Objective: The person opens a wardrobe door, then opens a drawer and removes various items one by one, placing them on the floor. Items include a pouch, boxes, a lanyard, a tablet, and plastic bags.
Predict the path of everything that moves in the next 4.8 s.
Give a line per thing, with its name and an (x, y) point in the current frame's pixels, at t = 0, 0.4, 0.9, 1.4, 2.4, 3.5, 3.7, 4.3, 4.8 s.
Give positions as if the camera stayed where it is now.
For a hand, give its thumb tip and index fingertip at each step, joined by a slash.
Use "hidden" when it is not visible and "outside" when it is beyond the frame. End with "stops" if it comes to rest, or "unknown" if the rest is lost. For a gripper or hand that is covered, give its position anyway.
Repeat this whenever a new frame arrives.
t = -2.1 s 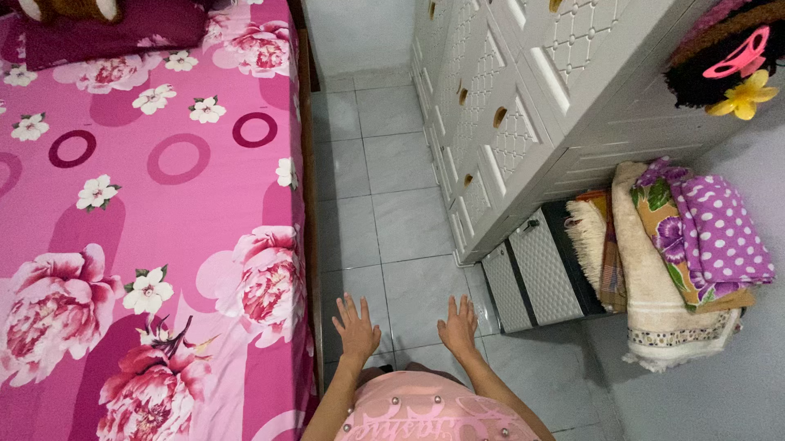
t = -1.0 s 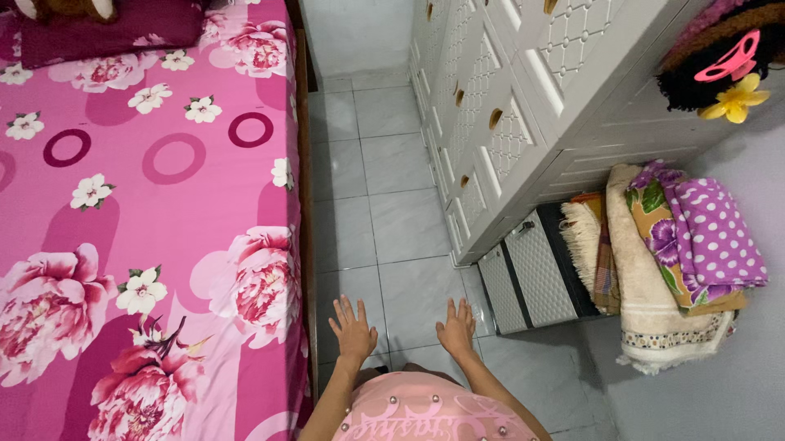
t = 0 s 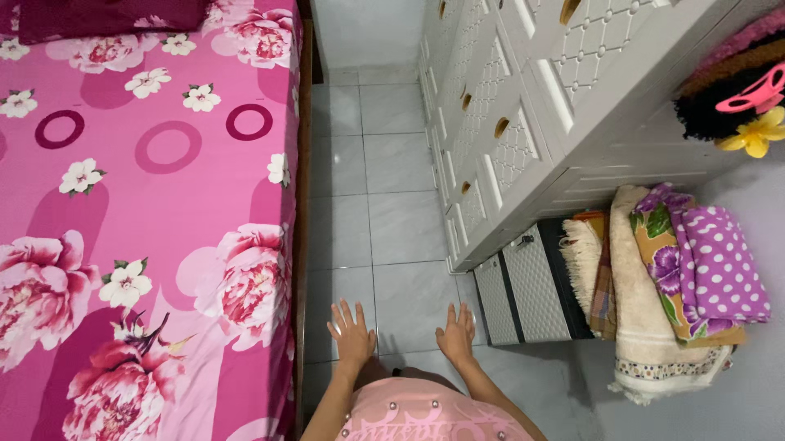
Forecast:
left hand: (372, 332)/(356, 303) (368, 288)/(354, 261) (325, 175)/(317, 151) (319, 116)/(306, 98) outside (469, 18)/(482, 4) (471, 25)/(481, 2) outside (484, 1)/outside
right hand: (437, 328)/(453, 300) (428, 289)/(444, 264) (385, 183)/(403, 159) (384, 98)/(402, 77) (450, 21)/(472, 17) (485, 21)/(497, 1) (485, 30)/(497, 14) outside (475, 30)/(476, 28)

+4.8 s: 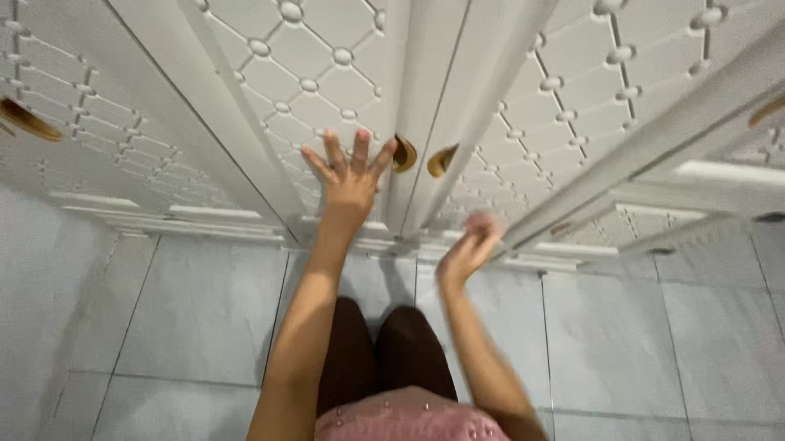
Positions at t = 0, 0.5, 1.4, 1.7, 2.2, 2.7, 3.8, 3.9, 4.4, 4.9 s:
white lattice wardrobe door (left-hinged): (329, 123) (329, 123) (329, 123) (329, 123) (309, 101) (274, 190) (176, 138) stops
white lattice wardrobe door (right-hinged): (540, 141) (540, 141) (540, 141) (540, 141) (534, 150) (557, 174) (734, 239) stops
left hand: (372, 170)/(395, 142) (333, 237)/(319, 205) (333, 296)/(324, 268) (347, 277)/(343, 254) (412, 194)/(402, 159) (404, 238)/(383, 229) (352, 216)/(328, 192) (415, 181)/(401, 141) outside outside
right hand: (477, 226)/(475, 223) (396, 239)/(395, 235) (400, 239)/(398, 240) (403, 242)/(399, 239) (410, 176)/(440, 163) (422, 244)/(447, 239) (596, 291)/(672, 316) (546, 215)/(637, 222) outside outside

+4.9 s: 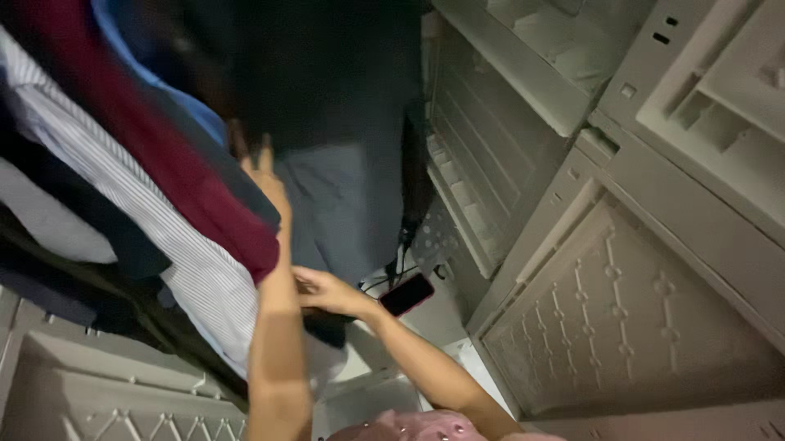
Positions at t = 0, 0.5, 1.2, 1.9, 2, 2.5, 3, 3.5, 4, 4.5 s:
white lattice wardrobe door (left-hinged): (123, 410) (123, 410) (123, 410) (123, 410) (123, 410) (123, 410) (123, 410) (123, 410) outside outside
white lattice wardrobe door (right-hinged): (601, 325) (601, 325) (601, 325) (601, 325) (601, 325) (601, 325) (601, 325) (601, 325) (601, 325) (476, 342)
small bunch of keys: hidden hidden hidden hidden hidden hidden (420, 147) (442, 336) outside outside
left hand: (255, 177)/(262, 138) (235, 162)/(239, 121) (243, 155)/(247, 103) (260, 177)/(243, 119) (266, 165)/(248, 105) (260, 142)/(248, 83) (294, 162)/(275, 106) (411, 354)/(414, 333) outside outside
right hand: (295, 299)/(285, 270) (380, 234)/(377, 219) (358, 257)/(358, 250) (420, 132)/(414, 135) (420, 106)/(413, 116) (406, 89)/(407, 99) (428, 145)/(427, 143) (449, 321)/(447, 314) outside outside

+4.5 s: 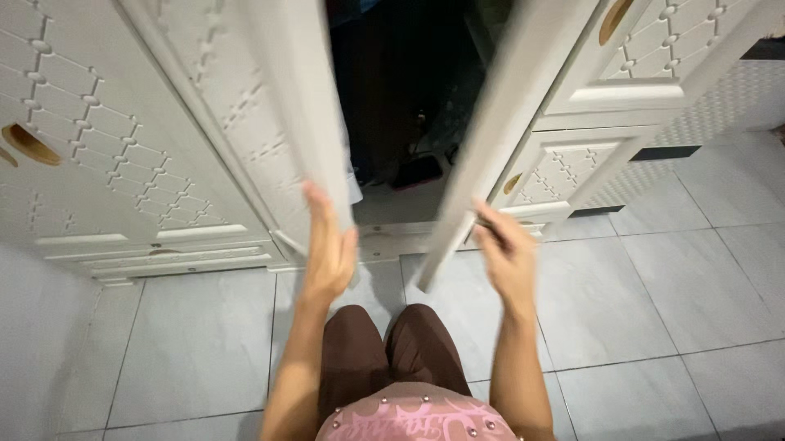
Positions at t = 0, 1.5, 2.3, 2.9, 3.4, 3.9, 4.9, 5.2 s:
white lattice wardrobe door (left-hinged): (280, 159) (297, 128) (302, 148) stops
white lattice wardrobe door (right-hinged): (491, 147) (456, 140) stops
small bunch of keys: (488, 225) (396, 245) (377, 232) (379, 233) (381, 237) (381, 232) hidden hidden
wide white drawer: (390, 245) (390, 245) (390, 245) (390, 245) (381, 243) (384, 254) (379, 266) (378, 266)
left hand: (351, 225)/(314, 184) (389, 167)/(383, 124) (329, 249)/(328, 225) (342, 276)/(345, 259) (344, 280)/(348, 266) (356, 276)/(354, 258) (364, 299)/(362, 284) (357, 295)/(359, 284)
right hand: (480, 232)/(482, 207) (395, 243)/(392, 242) (382, 232)/(383, 228) (378, 240)/(382, 237) (398, 228)/(386, 229) (408, 265)/(394, 271) (404, 298)/(412, 278) (403, 299)/(413, 281)

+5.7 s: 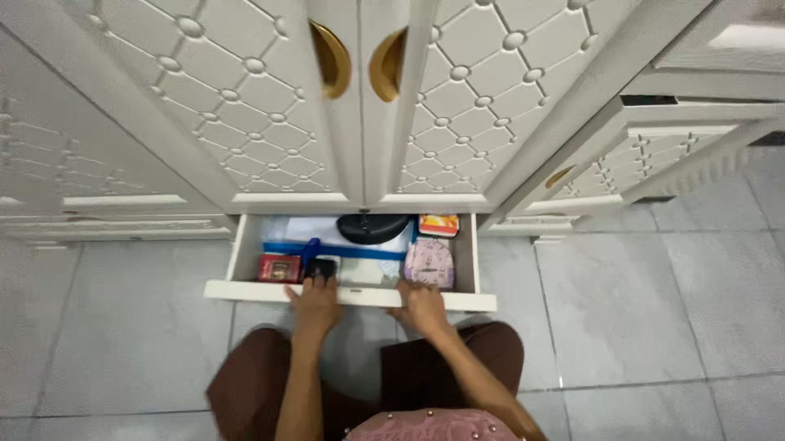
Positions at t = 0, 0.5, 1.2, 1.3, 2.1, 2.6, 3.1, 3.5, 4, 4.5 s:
wide white drawer: (356, 263) (361, 277) (357, 294) (356, 294) (362, 293) (360, 287) stops
black glasses case: (373, 227) (373, 227) (373, 227) (373, 227) (373, 227) (377, 272) (377, 284) (376, 293) (500, 284) (513, 275)
left hand: (332, 298)/(332, 282) (336, 329)/(339, 310) (331, 353)/(335, 337) (331, 356)/(335, 339) (357, 364)/(344, 342) (356, 362)/(340, 344) (361, 332)/(344, 318) (362, 288)/(371, 278) (449, 311)/(452, 287) (488, 349)/(493, 327)
right hand: (388, 315)/(400, 291) (398, 337)/(407, 313) (398, 369)/(404, 349) (398, 368)/(405, 349) (381, 281)/(385, 276) (363, 296)/(372, 251) (379, 314)/(389, 277) (385, 338)/(398, 291) (512, 316)/(532, 293) (513, 285)/(535, 295)

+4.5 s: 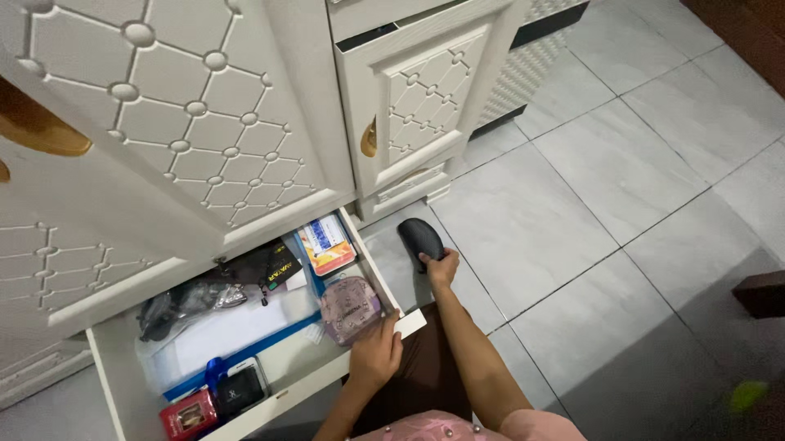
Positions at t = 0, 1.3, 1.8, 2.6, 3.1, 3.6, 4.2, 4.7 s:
pink and purple pouch: (351, 309) (339, 290) (436, 241) (463, 240) stops
small white and black gadget: hidden hidden (335, 286) (335, 286) (333, 288) (339, 282) (346, 277) (390, 260)
small white paper slip: (312, 332) (312, 332) (312, 332) (312, 332) (312, 332) (312, 332) (321, 324) (371, 268)
left hand: (399, 333)/(395, 309) (332, 312)/(333, 305) (387, 322)/(378, 293) (400, 333)/(391, 293) (306, 338)/(310, 325) (312, 356)/(321, 335) (319, 338)/(325, 331) (371, 275)/(366, 268)
right hand: (422, 253)/(446, 251) (362, 295)/(364, 276) (455, 254)/(463, 247) (470, 244)/(476, 245) (339, 282)/(335, 277) (347, 291)/(342, 283) (346, 279)/(344, 269) (379, 266)/(381, 258)

